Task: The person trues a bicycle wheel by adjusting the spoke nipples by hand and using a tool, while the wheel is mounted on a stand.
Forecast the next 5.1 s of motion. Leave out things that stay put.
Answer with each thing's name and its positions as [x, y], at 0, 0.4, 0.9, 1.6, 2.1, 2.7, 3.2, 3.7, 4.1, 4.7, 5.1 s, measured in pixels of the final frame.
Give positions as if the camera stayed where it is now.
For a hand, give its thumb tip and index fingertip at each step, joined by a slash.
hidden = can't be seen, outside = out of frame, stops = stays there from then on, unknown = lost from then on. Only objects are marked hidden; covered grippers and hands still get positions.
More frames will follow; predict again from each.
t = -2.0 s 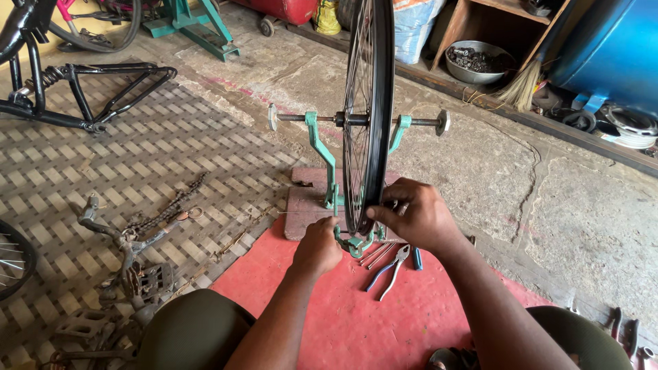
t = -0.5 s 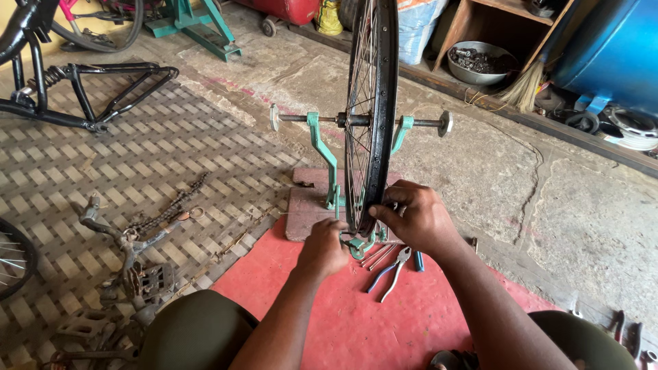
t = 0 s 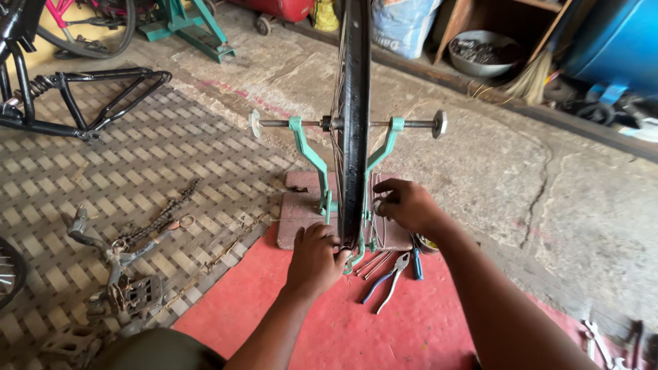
black spoked bicycle wheel: [350, 123] [339, 119] [333, 121] [337, 120] [332, 121] [328, 113] stops
round metal spoke wrench: [378, 207] [356, 222] [346, 229] [347, 230] [345, 216] [341, 217] [318, 214] [318, 217] [318, 220] stops
left hand: [347, 253]/[337, 245] [352, 247]/[356, 233] [355, 241]/[350, 244] [347, 252]/[350, 238] [345, 250]/[347, 233] [303, 235]/[294, 214] [303, 235]/[297, 213] [311, 233]/[311, 220] [313, 230]/[306, 212] [314, 237]/[313, 225] [320, 233]/[308, 225]
right hand: [381, 209]/[377, 190] [359, 221]/[354, 215] [349, 230]/[344, 223] [348, 233]/[346, 225] [345, 214]/[343, 210] [345, 215]/[340, 208] [327, 212]/[321, 205] [323, 213]/[321, 210] [321, 220]/[319, 213] [321, 224]/[317, 217] [323, 222]/[321, 211]

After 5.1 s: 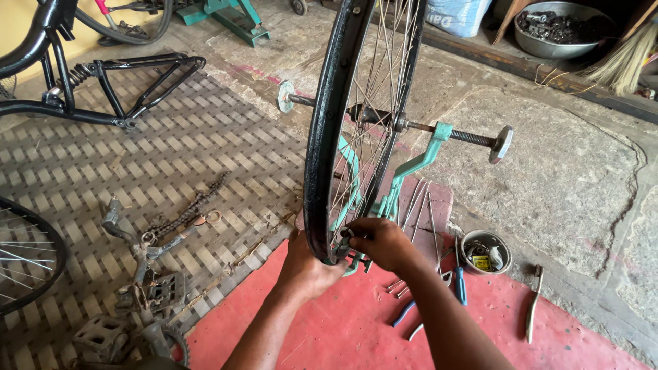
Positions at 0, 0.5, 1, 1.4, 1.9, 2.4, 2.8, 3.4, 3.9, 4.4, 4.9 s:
round metal spoke wrench: [343, 242] [345, 241] [347, 241] [365, 235] [355, 237] [355, 241] hidden hidden hidden hidden hidden
left hand: [348, 261]/[335, 250] [353, 256]/[346, 248] [353, 261]/[335, 240] [347, 263]/[342, 252] [338, 261]/[334, 254] [337, 280]/[341, 260] [348, 275]/[343, 259] [350, 262]/[338, 256] [349, 262]/[344, 259] [350, 262]/[343, 263] [332, 268]/[321, 268]
right hand: [353, 244]/[351, 229] [355, 238]/[347, 225] [348, 243]/[352, 240] [376, 241]/[364, 232] [360, 240]/[358, 229] [359, 239]/[361, 230] [350, 237]/[361, 236] [357, 244]/[348, 238] [352, 235]/[372, 237] [358, 243]/[350, 234] [354, 237]/[368, 235]

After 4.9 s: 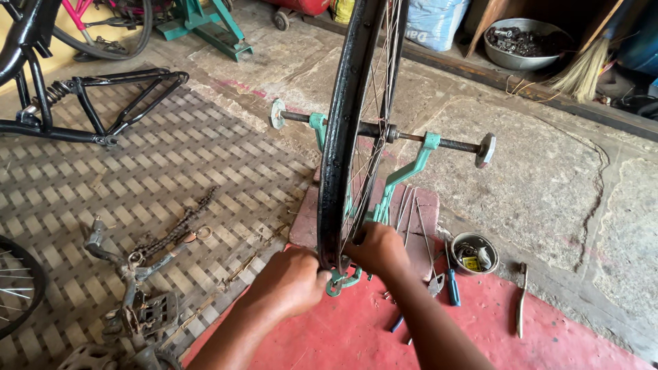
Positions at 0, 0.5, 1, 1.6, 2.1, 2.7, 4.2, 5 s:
black spoked bicycle wheel: [360, 129] [368, 128] [323, 139] [302, 146] [312, 147] [309, 145] [314, 156] [328, 148]
left hand: [326, 277]/[314, 277] [323, 279]/[315, 276] [307, 229]/[302, 231] [296, 221]/[287, 233] [297, 226]/[290, 236] [298, 223]/[291, 235] [315, 187]/[296, 202] [300, 216]/[296, 237]
right hand: [345, 244]/[358, 242] [349, 242]/[349, 242] [332, 233]/[335, 236] [335, 236]/[339, 233] [350, 253]/[354, 241] [331, 258]/[342, 237] [376, 283]/[375, 273] [370, 286]/[377, 277]

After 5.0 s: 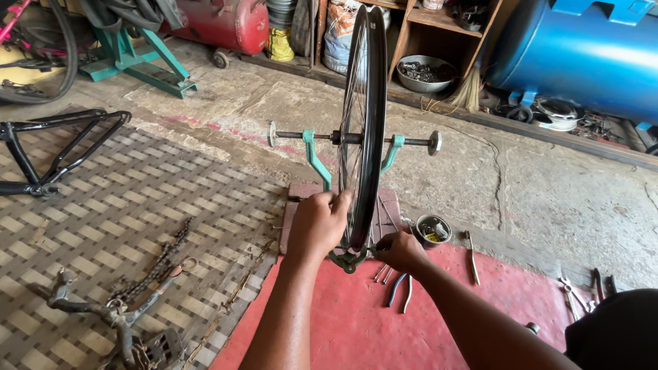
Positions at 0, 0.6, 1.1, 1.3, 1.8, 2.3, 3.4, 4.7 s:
black spoked bicycle wheel: [361, 139] [361, 139] [360, 139] [361, 137] [361, 138] [362, 137] [355, 137] [347, 135]
round metal spoke wrench: hidden hidden hidden hidden hidden hidden [363, 218] [354, 234]
left hand: [348, 190]/[340, 210] [363, 179]/[346, 212] [367, 192]/[354, 193] [345, 245]/[336, 239] [363, 222]/[348, 217] [364, 222]/[348, 219] [352, 256]/[336, 250] [358, 245]/[351, 252]
right hand: [379, 255]/[380, 249] [376, 256]/[379, 250] [375, 255]/[379, 249] [375, 254]/[380, 248] [376, 254]/[380, 248] [375, 255]/[380, 249] [371, 221]/[363, 210] [356, 228]/[356, 228]

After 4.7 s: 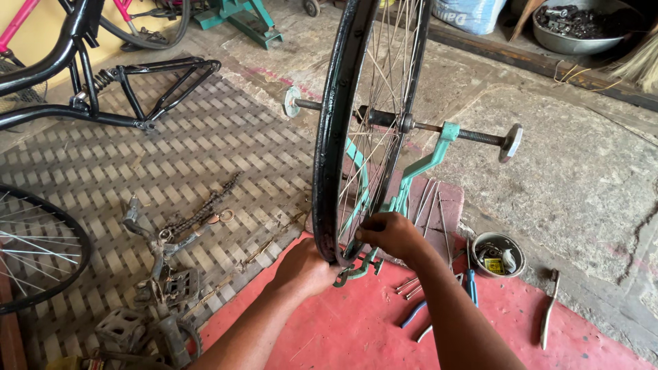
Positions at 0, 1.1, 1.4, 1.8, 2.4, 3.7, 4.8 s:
black spoked bicycle wheel: [370, 118] [371, 117] [370, 117] [372, 116] [372, 118] [381, 109] [381, 112]
round metal spoke wrench: [357, 241] [371, 234] [355, 239] [351, 239] [348, 243] [338, 226] [333, 232]
left hand: [346, 258]/[340, 262] [343, 260]/[340, 261] [344, 260]/[340, 260] [348, 257]/[340, 255] [351, 260]/[342, 258] [331, 239]/[318, 240] [333, 240]/[320, 237]
right hand: [358, 235]/[365, 234] [373, 225]/[375, 227] [362, 230]/[357, 225] [354, 239]/[354, 229] [350, 248]/[345, 240] [345, 227]/[341, 214] [336, 228]/[341, 224]

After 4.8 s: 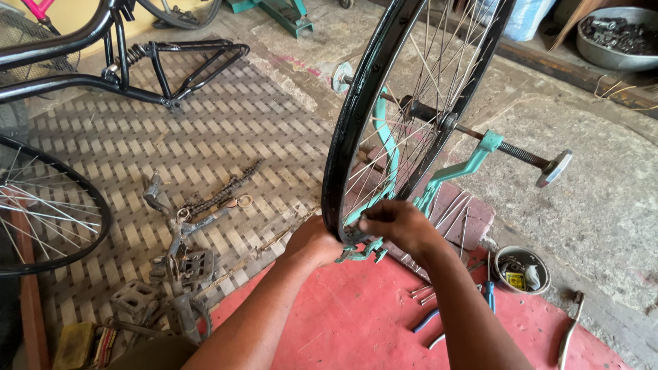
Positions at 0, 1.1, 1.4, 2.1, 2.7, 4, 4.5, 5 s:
black spoked bicycle wheel: [416, 111] [413, 107] [419, 107] [416, 107] [420, 104] [424, 107] [421, 111] [432, 108]
round metal spoke wrench: [357, 230] [356, 226] [359, 229] [358, 227] [347, 232] hidden hidden [425, 219]
left hand: [355, 238]/[340, 234] [354, 241]/[342, 238] [357, 243]/[345, 238] [355, 237]/[343, 239] [348, 243]/[336, 238] [342, 245]/[350, 234] [344, 245]/[343, 238] [315, 176]/[316, 177]
right hand: [360, 227]/[364, 223] [364, 236]/[352, 217] [365, 235]/[357, 219] [368, 235]/[365, 207] [358, 244]/[345, 221] [341, 303]/[337, 274] [372, 291]/[371, 282] [439, 222]/[429, 210]

